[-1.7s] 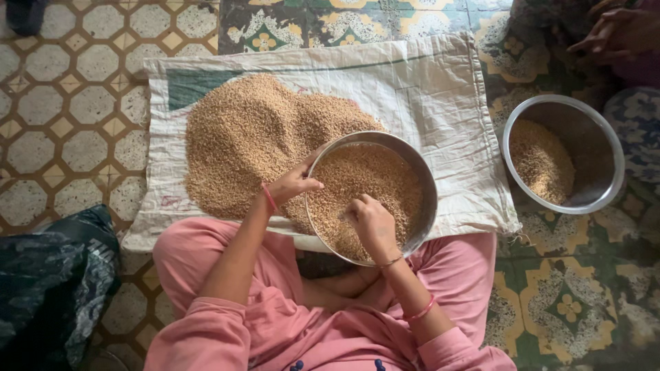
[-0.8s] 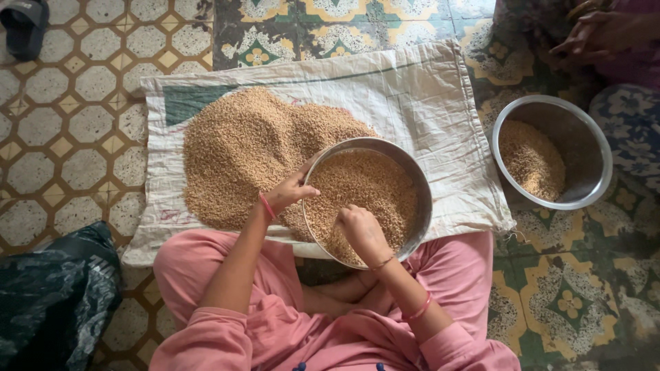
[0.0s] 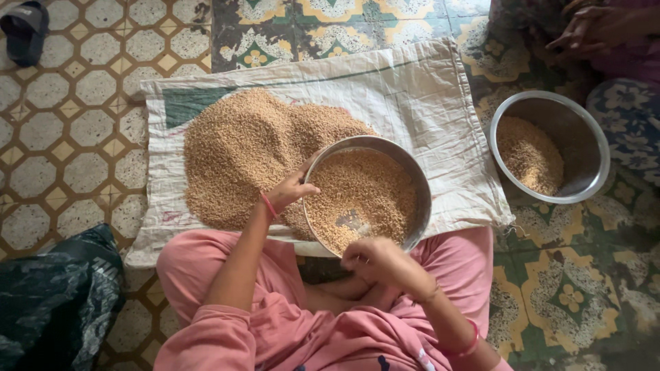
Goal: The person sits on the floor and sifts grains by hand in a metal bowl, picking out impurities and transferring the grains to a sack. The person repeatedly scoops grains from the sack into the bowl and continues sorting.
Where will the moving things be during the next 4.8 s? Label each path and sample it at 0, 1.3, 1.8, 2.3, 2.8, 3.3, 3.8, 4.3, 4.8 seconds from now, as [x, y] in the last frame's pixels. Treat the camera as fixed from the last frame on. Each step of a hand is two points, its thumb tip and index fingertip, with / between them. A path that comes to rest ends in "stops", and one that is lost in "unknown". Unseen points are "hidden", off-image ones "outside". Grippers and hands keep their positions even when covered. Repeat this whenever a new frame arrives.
right hand: [351, 265]/[347, 260] [341, 236]/[344, 231] [361, 230]/[372, 197] [323, 207]/[330, 175] [389, 210]/[383, 202] [336, 223]/[336, 200] [327, 235]/[315, 214] [376, 195]/[375, 187] [353, 220]/[351, 201]

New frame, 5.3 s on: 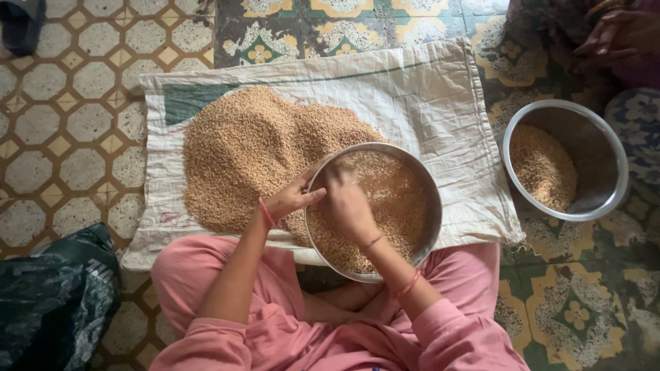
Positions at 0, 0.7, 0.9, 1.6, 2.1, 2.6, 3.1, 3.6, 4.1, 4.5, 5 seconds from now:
right hand: [326, 194]/[330, 176] [330, 228]/[338, 201] [353, 196]/[384, 169] [376, 199]/[379, 182] [352, 267]/[330, 250] [400, 203]/[391, 183] [385, 201]/[370, 180] [372, 227]/[357, 207] [340, 228]/[327, 214] [334, 188]/[345, 162] [376, 205]/[369, 200]

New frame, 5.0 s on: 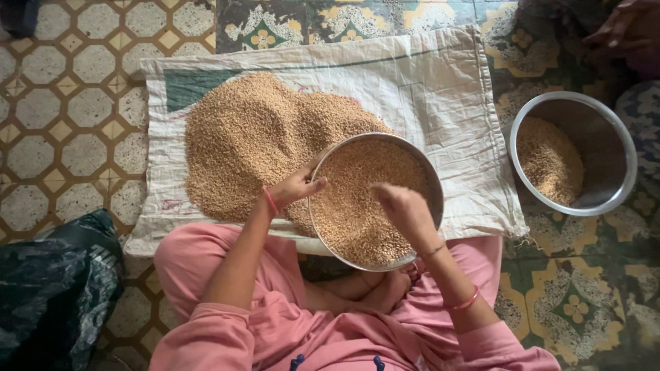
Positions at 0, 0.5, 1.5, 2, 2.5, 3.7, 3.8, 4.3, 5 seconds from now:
right hand: [379, 196]/[372, 191] [360, 226]/[330, 218] [348, 227]/[349, 214] [384, 167]/[386, 166] [393, 171]/[398, 169] [354, 177]/[379, 151] [338, 183]/[344, 157] [399, 187]/[395, 180] [338, 209]/[345, 190]

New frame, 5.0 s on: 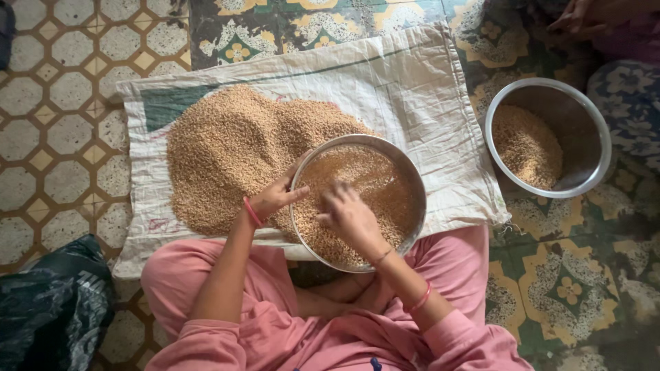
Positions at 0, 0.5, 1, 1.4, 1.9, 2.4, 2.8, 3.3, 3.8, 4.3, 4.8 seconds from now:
right hand: [320, 216]/[326, 196] [359, 154]/[361, 156] [359, 154]/[361, 159] [357, 214]/[359, 213] [369, 254]/[366, 251] [374, 194]/[363, 176] [370, 210]/[362, 203] [381, 222]/[388, 201] [362, 235]/[347, 227] [346, 191]/[331, 170] [314, 178]/[324, 153]

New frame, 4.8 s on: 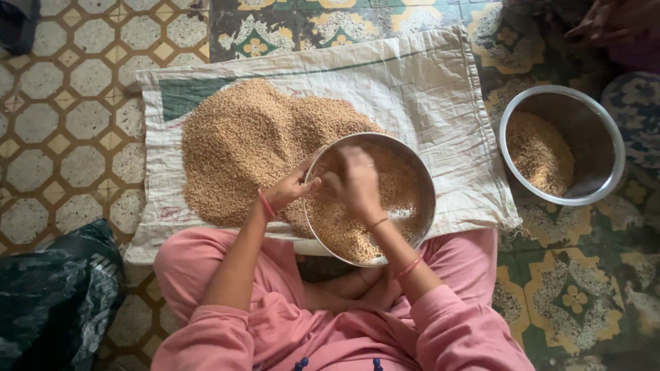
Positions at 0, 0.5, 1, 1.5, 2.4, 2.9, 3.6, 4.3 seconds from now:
right hand: [327, 174]/[339, 150] [380, 178]/[383, 169] [380, 196]/[370, 179] [341, 216]/[334, 207] [370, 213]/[373, 212] [371, 211]/[374, 209] [380, 207]/[382, 207] [361, 221]/[353, 215]

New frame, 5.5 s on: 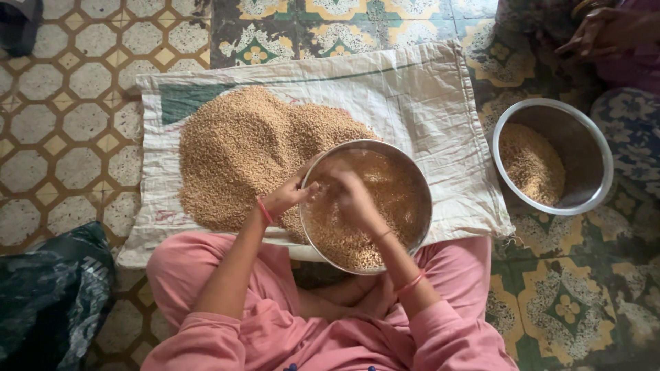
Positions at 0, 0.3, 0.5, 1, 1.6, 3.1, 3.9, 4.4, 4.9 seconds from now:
round steel sieve: [365, 207] [367, 210] [366, 209] [368, 210] [369, 207] [350, 173] [650, 135] [587, 131] [420, 114]
left hand: [318, 186]/[322, 156] [323, 190]/[323, 155] [322, 192]/[323, 156] [325, 195]/[325, 157] [320, 182]/[323, 159] [284, 151]/[293, 135] [265, 150]/[282, 146] [275, 155]/[272, 146] [308, 194]/[284, 188]
right hand: [336, 181]/[325, 175] [381, 216]/[372, 205] [354, 245]/[346, 246] [395, 185]/[409, 175] [421, 202]/[434, 188] [377, 218]/[368, 218] [610, 189]/outside [570, 192]/[615, 190] [414, 167]/[460, 151]

